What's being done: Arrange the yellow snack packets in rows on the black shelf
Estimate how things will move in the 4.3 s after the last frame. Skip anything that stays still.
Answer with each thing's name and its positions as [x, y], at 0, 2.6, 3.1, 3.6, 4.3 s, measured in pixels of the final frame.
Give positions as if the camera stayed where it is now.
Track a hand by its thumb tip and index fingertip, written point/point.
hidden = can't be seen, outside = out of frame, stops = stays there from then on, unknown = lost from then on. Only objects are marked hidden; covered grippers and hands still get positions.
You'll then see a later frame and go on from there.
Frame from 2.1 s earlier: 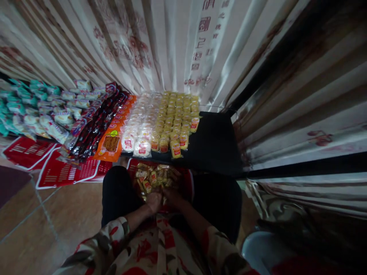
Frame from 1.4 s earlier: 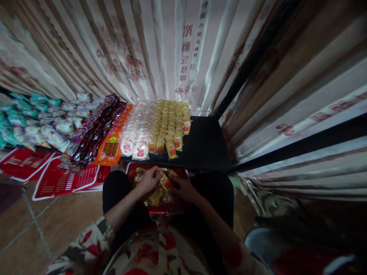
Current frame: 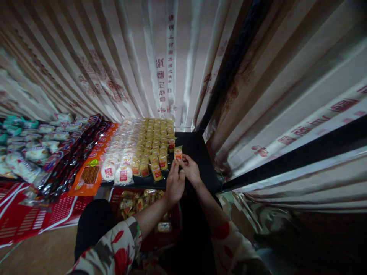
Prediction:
yellow snack packet: [178, 154] [171, 148] stops
left hand: [181, 171]/[179, 161] [175, 160]/[177, 155] stops
right hand: [179, 160]/[179, 156] [182, 139]/[174, 136] [179, 134]/[172, 132] [176, 127]/[167, 126] [180, 125]/[173, 124]

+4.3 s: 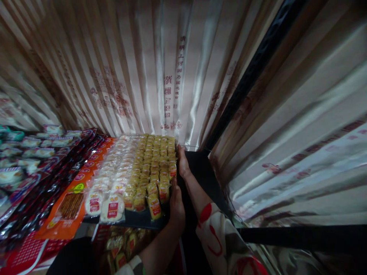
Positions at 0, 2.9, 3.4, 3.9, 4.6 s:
yellow snack packet: hidden hidden [152, 238] [167, 241] [184, 197]
left hand: [177, 187]/[176, 178] [136, 240]/[140, 228] [140, 261]/[140, 255] outside/[156, 273] [179, 244]/[186, 219]

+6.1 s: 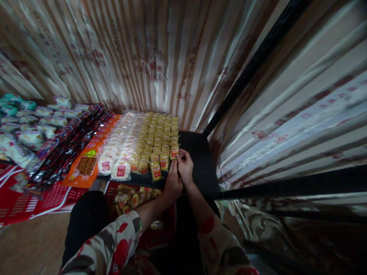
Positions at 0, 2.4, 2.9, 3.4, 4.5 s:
yellow snack packet: hidden hidden hidden [152, 210] [161, 197]
right hand: [177, 154]/[179, 150] [157, 222]/[155, 223] [156, 223]/[156, 222] [158, 219]/[155, 216] [170, 202]/[168, 193]

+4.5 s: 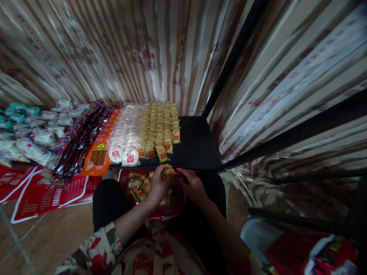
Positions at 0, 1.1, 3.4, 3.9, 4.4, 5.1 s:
yellow snack packet: [170, 173] [177, 143] stops
left hand: [167, 178]/[170, 168] [183, 156]/[181, 145] [180, 149]/[178, 144] [180, 150]/[176, 145] [182, 150]/[181, 146] [183, 152]/[182, 145]
right hand: [178, 177]/[175, 170] [180, 145]/[179, 140] [184, 120]/[173, 118] unknown

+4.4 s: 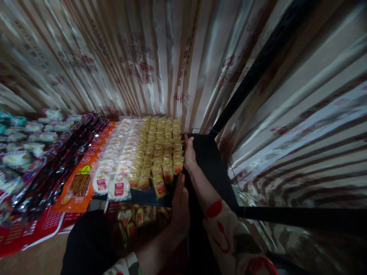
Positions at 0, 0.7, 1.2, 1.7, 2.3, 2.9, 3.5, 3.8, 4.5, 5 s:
yellow snack packet: hidden hidden hidden hidden hidden hidden [148, 223] [157, 221] [180, 198] [182, 177]
left hand: [184, 188]/[183, 176] [185, 188]/[183, 175] [174, 224]/[181, 215] [130, 229]/[132, 224] [125, 221]/[123, 210] [133, 224]/[133, 212] [143, 224]/[147, 224] [151, 224]/[152, 215] [173, 206]/[175, 190] [181, 207]/[184, 191]
right hand: [191, 137]/[180, 133] [205, 151]/[192, 146] [194, 211]/[187, 202] [144, 228]/[140, 226] [137, 232]/[133, 233] [142, 215]/[141, 210] [152, 226]/[152, 213] [164, 226]/[164, 218] [183, 206]/[182, 194] [182, 184]/[183, 175]

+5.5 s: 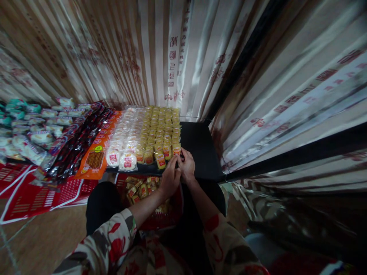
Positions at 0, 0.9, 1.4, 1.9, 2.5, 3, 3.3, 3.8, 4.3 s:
left hand: [178, 170]/[179, 157] [178, 166]/[179, 157] [179, 164]/[179, 156] [180, 165]/[179, 157] [180, 165]/[179, 157] [180, 165]/[178, 157] [180, 166]/[179, 156] [181, 166]/[180, 156] [177, 184]/[182, 175]
right hand: [178, 156]/[178, 149] [186, 147]/[178, 141] [188, 136]/[178, 132] [190, 129]/[180, 126] [185, 120]/[176, 119] [187, 114]/[178, 113] [189, 113]/[179, 113] [205, 146]/[193, 143] [189, 164]/[181, 161]

